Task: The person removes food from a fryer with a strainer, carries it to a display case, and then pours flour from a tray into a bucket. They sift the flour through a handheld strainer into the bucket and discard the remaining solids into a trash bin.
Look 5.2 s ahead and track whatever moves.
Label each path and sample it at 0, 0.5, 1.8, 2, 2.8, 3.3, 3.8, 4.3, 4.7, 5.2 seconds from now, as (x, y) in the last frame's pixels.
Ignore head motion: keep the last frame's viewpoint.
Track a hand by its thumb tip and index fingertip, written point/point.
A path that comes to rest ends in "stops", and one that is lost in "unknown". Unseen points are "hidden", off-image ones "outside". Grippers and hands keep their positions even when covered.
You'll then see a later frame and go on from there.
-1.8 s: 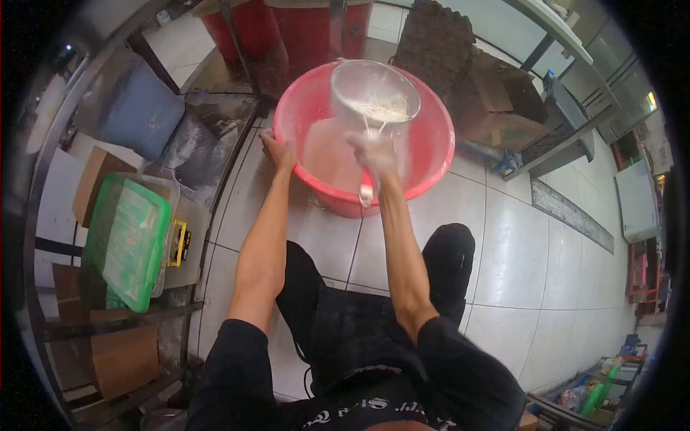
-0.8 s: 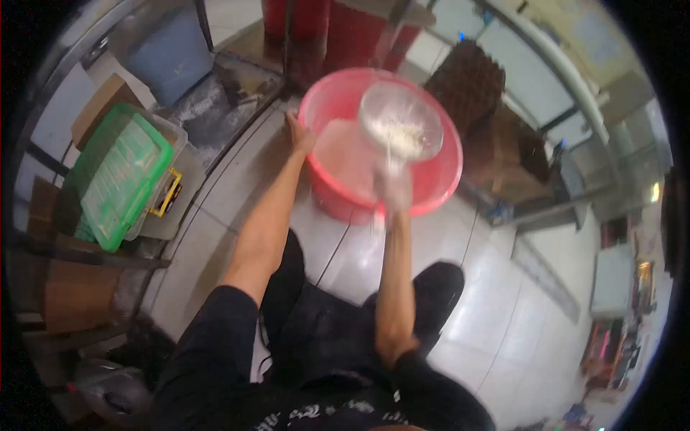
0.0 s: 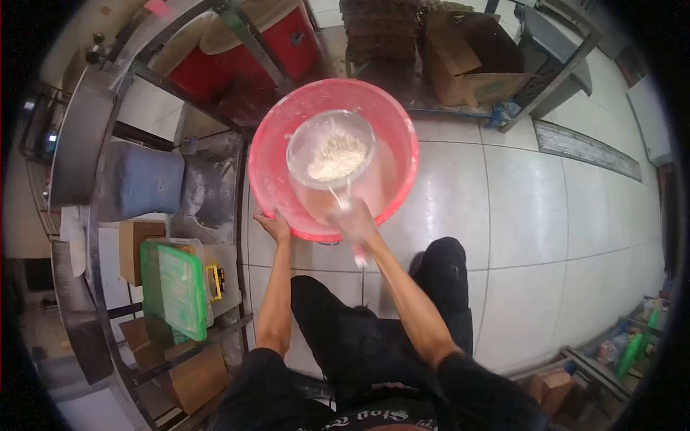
mesh strainer with red handle: (331, 152) (315, 150) (662, 182) hidden hidden (581, 47) (557, 45) (612, 42) hidden (343, 170)
gray trash bin lid: (555, 45) (555, 45) (555, 45) (555, 45) (553, 44) (579, 19) (589, 16) hidden hidden hidden
left hand: (276, 208)/(262, 206) (244, 356)/(234, 352) (571, 123)/(552, 128) unknown
right hand: (333, 212)/(334, 204) (296, 214)/(302, 209) unknown

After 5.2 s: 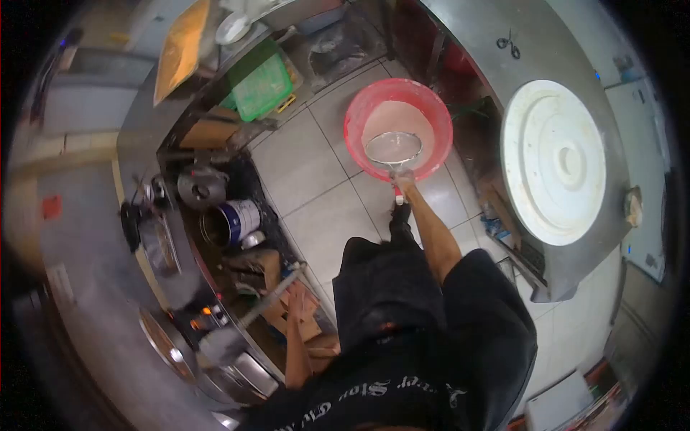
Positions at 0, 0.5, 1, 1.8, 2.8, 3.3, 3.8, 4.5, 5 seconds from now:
mesh strainer with red handle: (394, 149) (409, 132) stops
steel flour tray: outside outside outside outside outside (345, 102) (389, 159) (397, 145) (396, 142)
left hand: (305, 289)/(305, 287) (267, 177)/(269, 178) (240, 11)/(230, 10) (200, 13)/(201, 9) (213, 13)/(218, 13) (286, 104)/(290, 105) (354, 164)/(355, 169) (361, 171)/(365, 178) (363, 176)/(370, 181)
right hand: (391, 169)/(391, 176) (375, 171)/(383, 170) (375, 70)/(381, 68) (320, 10)/(320, 11) outside (364, 170)/(377, 177) (380, 138)/(377, 155) (354, 109)/(360, 117) (333, 101)/(344, 106)

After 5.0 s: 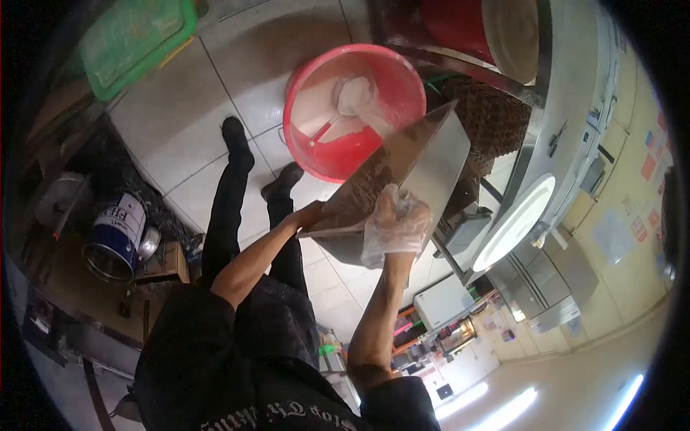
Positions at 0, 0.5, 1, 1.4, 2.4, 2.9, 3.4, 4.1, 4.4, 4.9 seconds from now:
red plastic bucket: (351, 110) (351, 110) (351, 110) (351, 110) (351, 110) (351, 110) (354, 112) (373, 94) stops
mesh strainer with red handle: (355, 97) (355, 97) (355, 97) (355, 97) (355, 97) (355, 97) (362, 103) (400, 126) (401, 138) (397, 140)
steel flour tray: (394, 185) (377, 170) (378, 172) (378, 168) hidden hidden hidden hidden hidden hidden
left hand: (334, 210)/(335, 207) (337, 211)/(338, 207) (353, 213)/(356, 213) (365, 215)/(368, 215) unknown
right hand: (383, 186)/(395, 196) (356, 162)/(378, 165) (348, 154)/(361, 157) (337, 162)/(347, 167) (546, 293)/(531, 281) (346, 203)/(335, 203) (338, 120)/(336, 120) (364, 159)/(363, 155) (359, 164)/(360, 160) (358, 174)/(360, 166)

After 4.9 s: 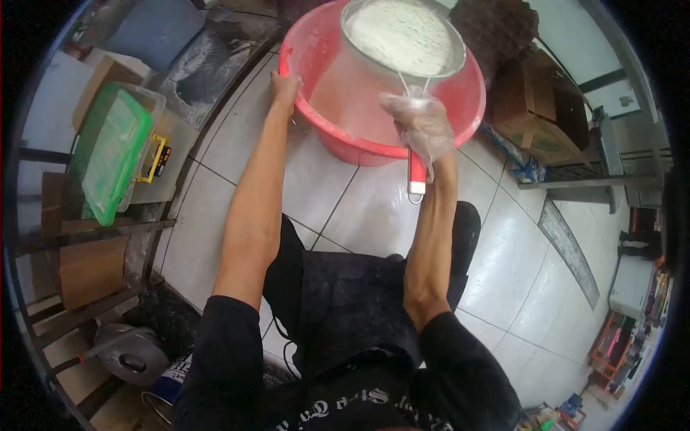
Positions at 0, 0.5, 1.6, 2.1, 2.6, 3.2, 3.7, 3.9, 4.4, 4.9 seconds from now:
red plastic bucket: (381, 84) (382, 87) (354, 93) (344, 99) (343, 94) (344, 94) stops
mesh strainer with red handle: (402, 39) (399, 44) (404, 22) (362, 29) (383, 60) (355, 66) (371, 73) (383, 71) (385, 60) (375, 56)
left hand: (297, 77)/(281, 68) (305, 97)/(288, 88) (273, 114)/(268, 108) (276, 139)/(260, 134) (278, 139)/(257, 132) (277, 137)/(254, 134) (274, 141)/(254, 133) (275, 142)/(253, 134) (279, 141)/(261, 132) (276, 141)/(255, 136)
right hand: (395, 96)/(389, 89) (391, 103)/(391, 104) (397, 81)/(384, 67) (340, 80)/(342, 82) (355, 111)/(358, 105) (347, 126)/(342, 113) (349, 118)/(346, 121) (355, 115)/(353, 116) (352, 113)/(363, 108) (349, 120)/(355, 121)

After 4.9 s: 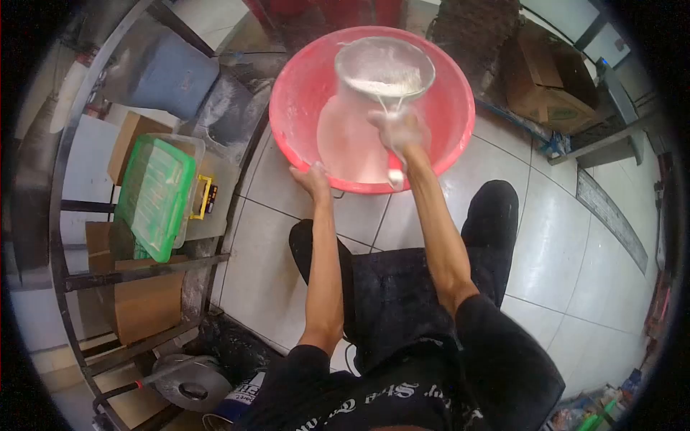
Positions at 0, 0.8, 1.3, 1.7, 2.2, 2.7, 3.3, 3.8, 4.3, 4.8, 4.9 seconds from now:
mesh strainer with red handle: (385, 70) (383, 68) (379, 76) (404, 83) (381, 76) (383, 71) (404, 43) hidden hidden hidden hidden
left hand: (316, 163)/(295, 163) (316, 161)/(295, 159) (315, 161)/(293, 157) (314, 162)/(292, 158) (313, 162)/(298, 155) (316, 160)/(302, 150) (300, 186)/(277, 195) (230, 398)/(224, 398) (550, 112)/(538, 119) unknown
right hand: (377, 131)/(382, 131) (369, 134)/(373, 134) (369, 128)/(373, 139) (373, 131)/(380, 138) (361, 119)/(366, 130) (376, 128)/(381, 125) (390, 107)/(410, 102) unknown

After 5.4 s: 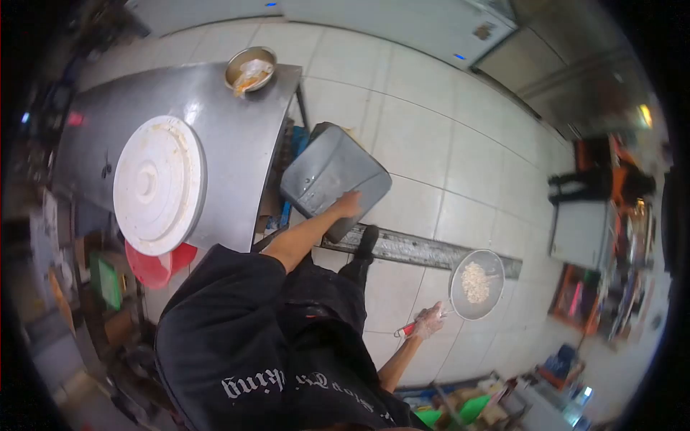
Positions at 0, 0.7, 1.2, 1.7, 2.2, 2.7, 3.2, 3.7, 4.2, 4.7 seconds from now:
mesh strainer with red handle: (477, 284) (405, 158) (334, 180) (416, 153) (387, 152) (150, 231) (163, 234) stops
gray trash bin lid: (335, 176) (340, 173) (312, 198) (314, 200) (308, 219) hidden hidden hidden hidden hidden
shallow plastic flour bowl: (68, 272) (68, 272) (68, 272) (68, 272) (68, 272) (68, 272) (68, 272) (68, 272) (80, 281) (127, 253)
small clear plastic cup: (58, 254) (58, 254) (58, 254) (58, 254) (58, 254) (58, 254) (58, 254) (58, 254) (66, 277) (127, 231)
left hand: (361, 205)/(360, 191) (395, 185)/(393, 177) (367, 232)/(364, 226) (376, 238)/(370, 225) (279, 356)/(278, 358) (264, 384)/(265, 383) (175, 348)/(174, 347) (62, 267)/(55, 258) (73, 277)/(72, 277) (116, 264)/(114, 258)
right hand: (436, 299)/(436, 303) (430, 178)/(431, 172) (376, 199)/(373, 192) (415, 214)/(417, 203) (365, 256)/(369, 242) (144, 290)/(142, 289) (143, 280)/(144, 276) (166, 303)/(164, 295) (151, 308)/(153, 298) (149, 283)/(151, 277)

